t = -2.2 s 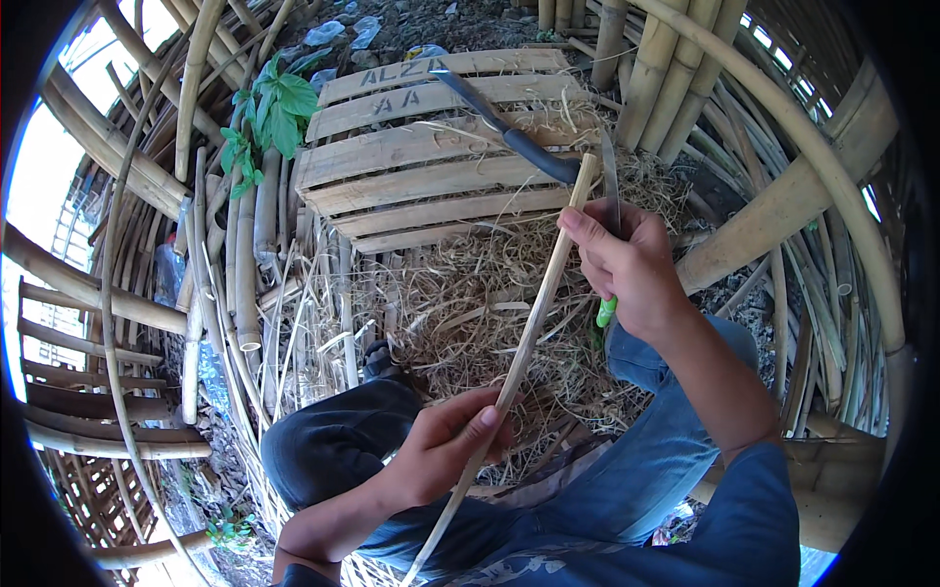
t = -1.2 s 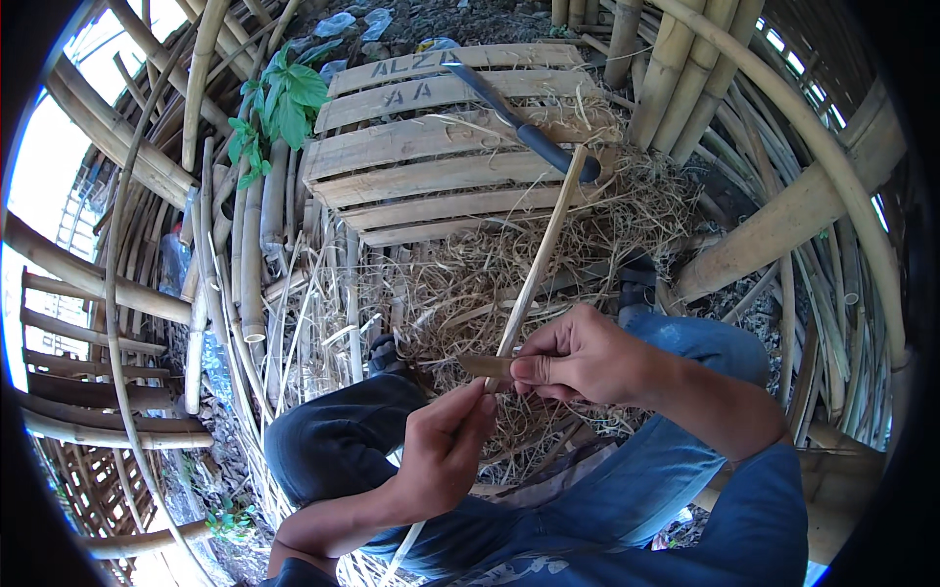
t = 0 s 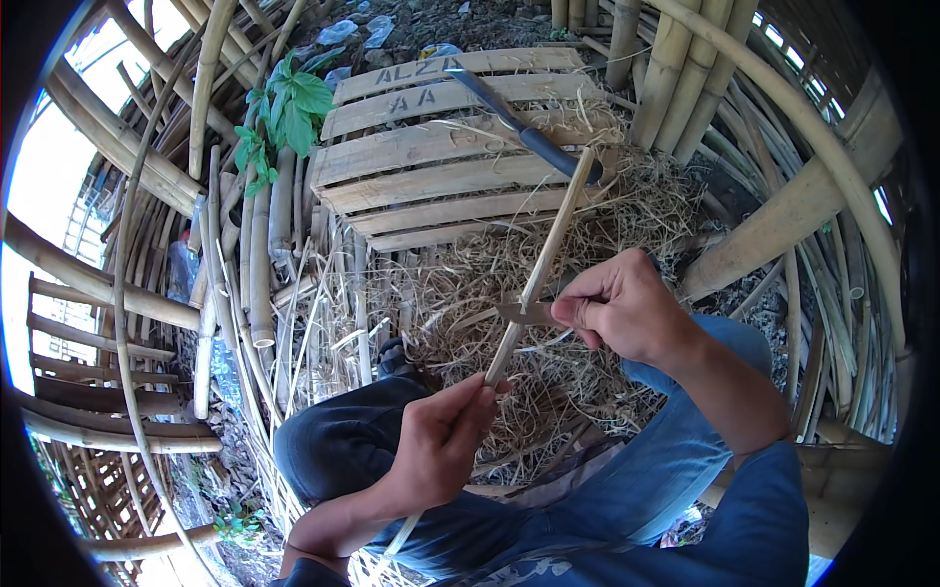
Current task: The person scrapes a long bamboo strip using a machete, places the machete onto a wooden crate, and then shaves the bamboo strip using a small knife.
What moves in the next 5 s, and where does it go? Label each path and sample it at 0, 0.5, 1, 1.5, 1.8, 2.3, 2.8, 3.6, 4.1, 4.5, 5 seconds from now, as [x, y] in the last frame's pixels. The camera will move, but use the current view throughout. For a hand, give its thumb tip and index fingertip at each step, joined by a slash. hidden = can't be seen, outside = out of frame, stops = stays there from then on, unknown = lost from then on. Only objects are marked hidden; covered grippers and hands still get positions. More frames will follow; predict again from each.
long thin bamboo strip: [498, 367] [487, 370] [492, 378] [491, 382] [478, 377] [458, 359] [489, 363] [472, 364] [468, 363] [475, 365] [483, 380]
small green-handled knife: [564, 316] [558, 328] [543, 350] [637, 237] [646, 256] [573, 320] [539, 328] [583, 252] [551, 311] [537, 319] [613, 223]
left hand: [486, 397]/[505, 391] [479, 393]/[500, 395] [481, 406]/[495, 407] [476, 412]/[488, 419] [464, 402]/[483, 407] [455, 377]/[479, 378] [489, 395]/[498, 368] [472, 396]/[484, 385] [465, 388]/[486, 392] [464, 391]/[488, 405] [467, 404]/[489, 419]
right hand: [577, 275]/[574, 288] [547, 310]/[549, 329] [527, 336]/[533, 350] [611, 226]/[607, 235] [624, 207]/[629, 235] [541, 309]/[536, 322] [511, 331]/[542, 331] [550, 237]/[582, 244] [528, 302]/[558, 307] [504, 334]/[547, 325] [581, 209]/[609, 222]

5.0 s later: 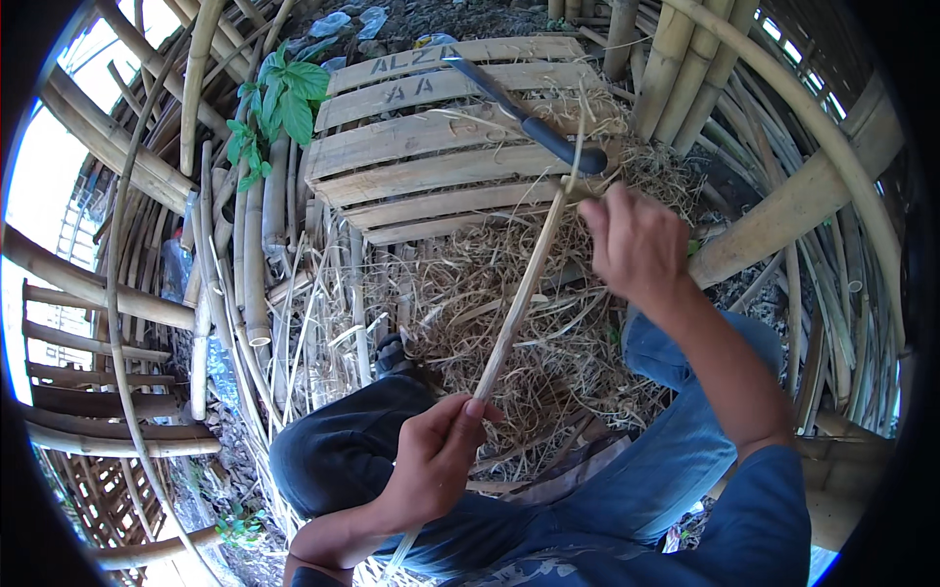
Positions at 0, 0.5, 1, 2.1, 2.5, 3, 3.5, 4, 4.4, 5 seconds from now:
long thin bamboo strip: [489, 379] [487, 375] [591, 345] [548, 334] [557, 342] [555, 332] [544, 331] [547, 335] [546, 336] [537, 319]
small green-handled knife: [620, 214] [559, 316] [672, 190] [565, 373] [644, 245] [557, 394] [593, 337] [550, 405] [553, 391] [577, 335]
left hand: [474, 404]/[496, 419] [465, 385]/[491, 425] [532, 429]/[558, 447] [508, 399]/[521, 433] [506, 414]/[516, 447] [514, 412]/[523, 432] [508, 409]/[518, 435] [502, 403]/[516, 441] [499, 397]/[512, 445] [492, 393]/[501, 444]
right hand: [588, 199]/[615, 214] [523, 302]/[527, 322] [652, 140]/[641, 172] [557, 367]/[555, 382] [630, 245]/[625, 258] [540, 397]/[545, 412] [584, 327]/[579, 339] [542, 405]/[537, 418] [546, 385]/[543, 398] [572, 333]/[566, 342]

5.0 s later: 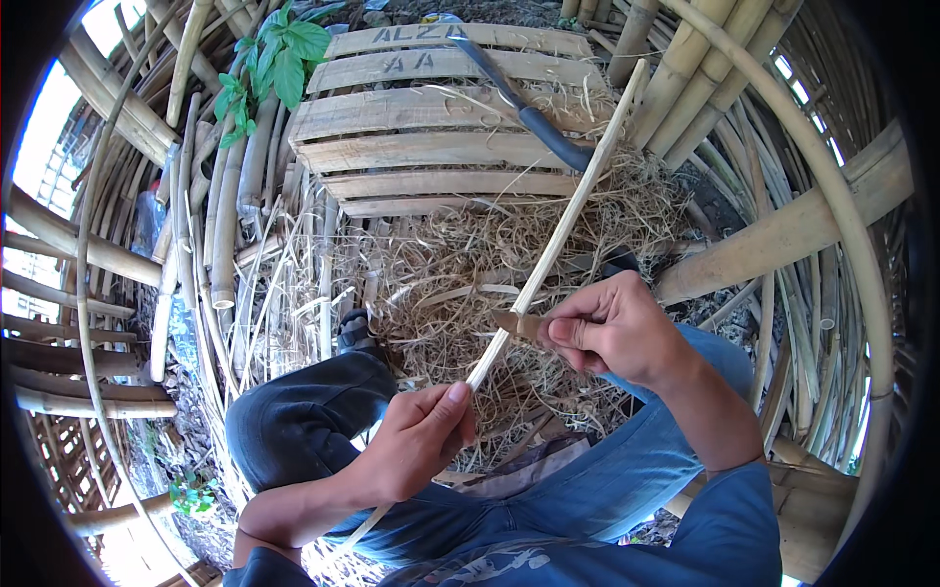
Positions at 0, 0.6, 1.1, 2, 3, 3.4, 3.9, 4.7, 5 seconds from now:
long thin bamboo strip: [517, 311] [506, 310] [518, 307] [521, 320] [458, 286] [506, 289] [497, 295] [503, 291] [503, 314]
small green-handled knife: [555, 332] [640, 268] [543, 351] [632, 219] [610, 297] [533, 361] [522, 350] [540, 320] [545, 306]
left hand: [462, 382]/[466, 436] [454, 382]/[465, 435] [468, 371]/[475, 431] [460, 396]/[460, 454] [433, 358]/[468, 393] [469, 370]/[490, 377] [466, 363]/[491, 366] [465, 368]/[489, 385] [468, 377]/[487, 400]
right hand: [551, 329]/[543, 338] [630, 241]/[623, 261] [507, 366]/[539, 358] [611, 200]/[626, 216] [576, 259]/[578, 291] [502, 373]/[529, 355] [490, 370]/[526, 348] [511, 324]/[555, 317] [520, 304]/[551, 317]

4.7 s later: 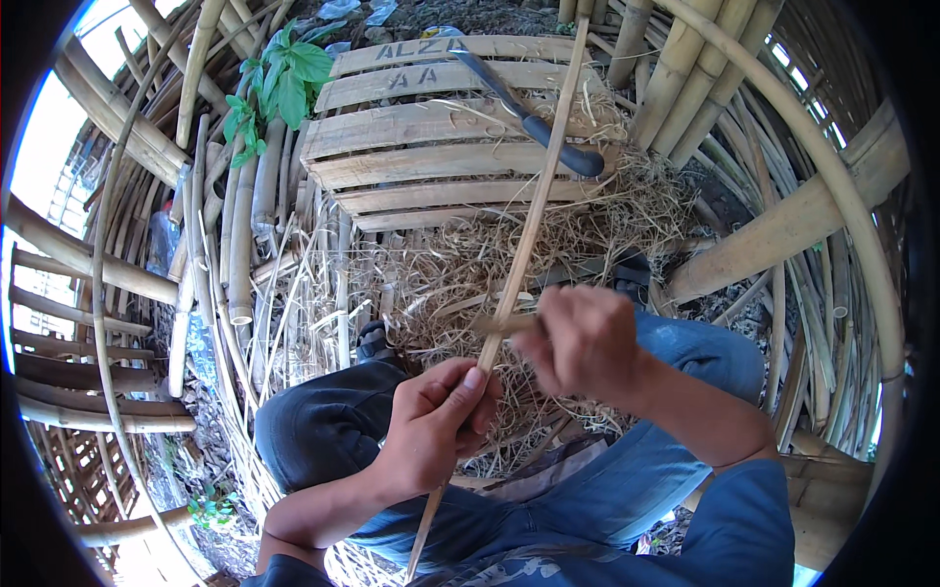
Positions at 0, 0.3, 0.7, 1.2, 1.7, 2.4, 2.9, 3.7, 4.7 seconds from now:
long thin bamboo strip: [510, 296] [511, 318] [505, 329] [507, 321] [503, 322] [507, 322] [531, 335] [496, 311] [493, 332]
small green-handled knife: [546, 323] [551, 308] [548, 312] [528, 368] [559, 287] [556, 301] [685, 159] [535, 331] [608, 195]
left hand: [476, 371]/[500, 386] [480, 380]/[499, 401] [478, 383]/[493, 410] [474, 381]/[484, 414] [471, 383]/[482, 419] [463, 392]/[474, 427] [466, 424]/[471, 459] [456, 386]/[464, 434] [450, 405]/[451, 452]
right hand: [519, 327]/[561, 319] [526, 308]/[559, 319] [517, 330]/[555, 332] [503, 369]/[543, 354] [529, 305]/[565, 307] [535, 300]/[574, 296] [670, 135]/[675, 178] [507, 342]/[554, 334] [585, 187]/[610, 192]

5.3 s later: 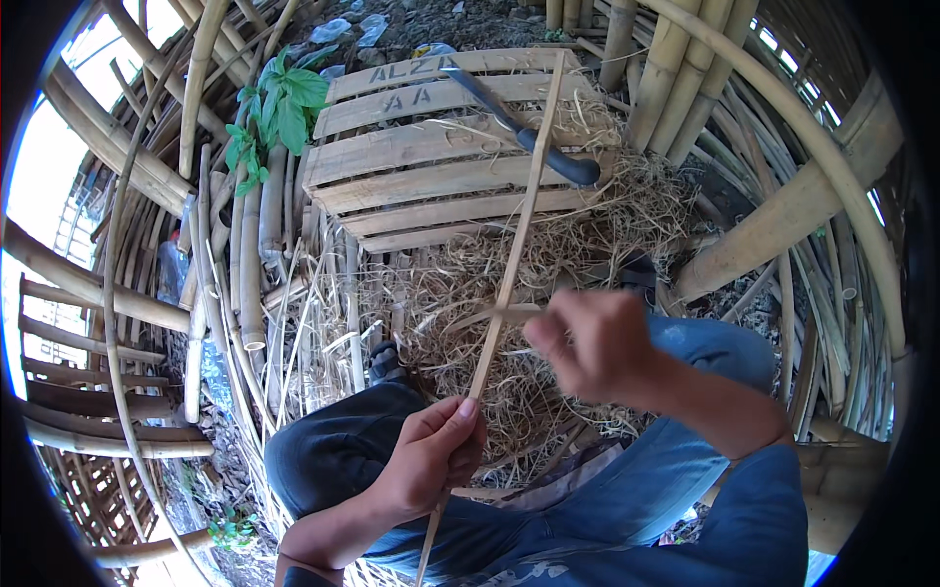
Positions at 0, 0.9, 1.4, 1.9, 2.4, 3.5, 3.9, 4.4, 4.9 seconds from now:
long thin bamboo strip: [498, 317] [517, 328] [512, 334] [503, 329] [469, 266] [638, 260] [547, 241] [542, 265] [541, 269]
small green-handled knife: [555, 316] [549, 354] [612, 230] [595, 231] [668, 204] [704, 151] [676, 187] [552, 346] [573, 290]
left hand: [470, 398]/[480, 438] [479, 412]/[483, 446] [476, 420]/[477, 456] [464, 419]/[466, 455] [438, 404]/[447, 436] [569, 394]/[577, 409] [522, 345]/[539, 365] [512, 340]/[532, 356] [507, 351]/[523, 382]
right hand: [537, 318]/[569, 325] [530, 348]/[558, 346] [576, 254]/[601, 266] [569, 233]/[591, 256] [643, 179]/[656, 216] [685, 107]/[671, 143] [675, 139]/[655, 174] [541, 346]/[558, 373] [563, 296]/[572, 325]

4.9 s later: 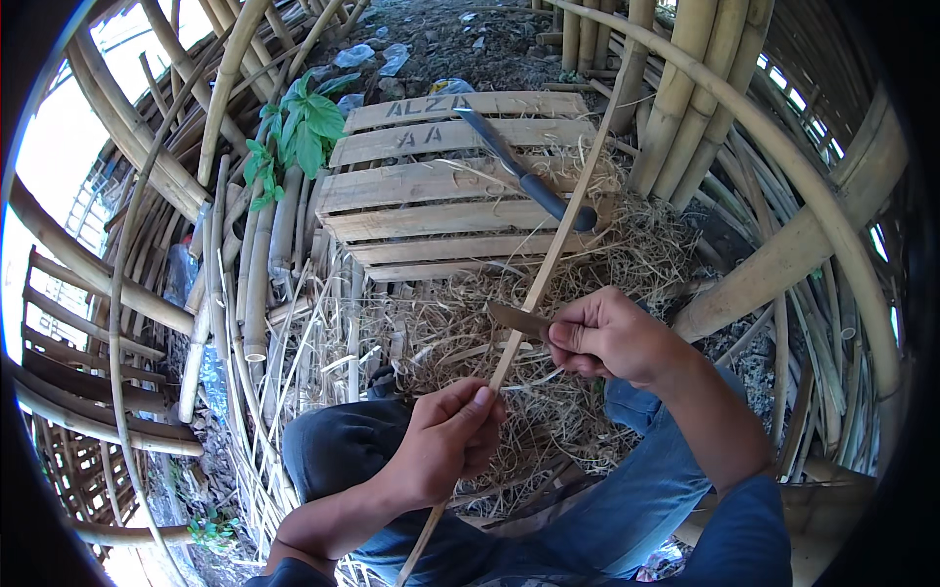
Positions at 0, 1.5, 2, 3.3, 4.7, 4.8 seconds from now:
long thin bamboo strip: [526, 311] [566, 323] [534, 320] [540, 330] [524, 335] [533, 340]
small green-handled knife: [555, 332] [623, 267] [571, 325] [565, 345] [577, 328] [623, 288]
left hand: [488, 384]/[501, 414] [497, 408]/[521, 439] [501, 371]/[528, 392] [493, 380]/[507, 417] [469, 409]/[483, 438] [468, 417]/[482, 446]
right hand: [545, 337]/[552, 364] [591, 260]/[581, 278] [560, 318]/[553, 349] [560, 339]/[573, 372] [570, 332]/[580, 361] [607, 291]/[615, 316]

